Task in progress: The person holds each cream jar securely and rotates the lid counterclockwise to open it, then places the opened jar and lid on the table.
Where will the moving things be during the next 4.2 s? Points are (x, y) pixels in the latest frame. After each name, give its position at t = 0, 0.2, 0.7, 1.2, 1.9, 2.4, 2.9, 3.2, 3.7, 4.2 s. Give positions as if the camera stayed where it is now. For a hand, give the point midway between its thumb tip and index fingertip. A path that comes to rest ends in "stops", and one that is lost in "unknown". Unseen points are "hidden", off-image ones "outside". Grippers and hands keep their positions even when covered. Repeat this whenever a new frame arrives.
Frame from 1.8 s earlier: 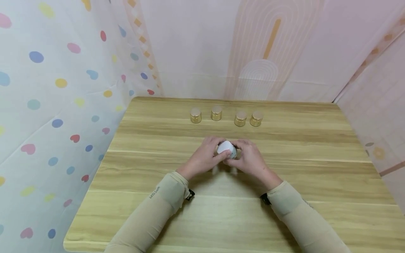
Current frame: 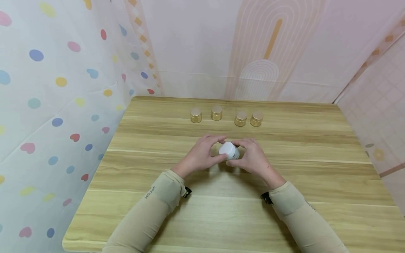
white jar lid: (227, 150) (227, 149) (227, 149) (227, 150) (224, 152) (224, 152) (226, 151) (225, 152) (220, 147) (219, 148)
left hand: (218, 146) (218, 147) (218, 147) (217, 147) (221, 146) (220, 151) (219, 151) (220, 151) (215, 147) (210, 150)

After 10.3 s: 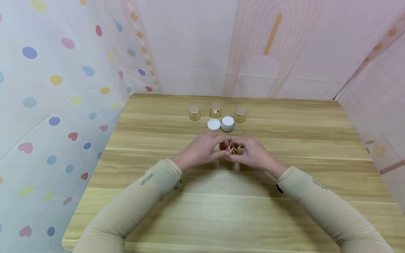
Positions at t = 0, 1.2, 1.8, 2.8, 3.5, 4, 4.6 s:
gold jar lid: (227, 146) (228, 146) (228, 147) (226, 149) (226, 152) (226, 153) (208, 145)
left hand: (221, 146) (220, 145) (220, 147) (220, 150) (220, 152) (219, 153) (204, 144)

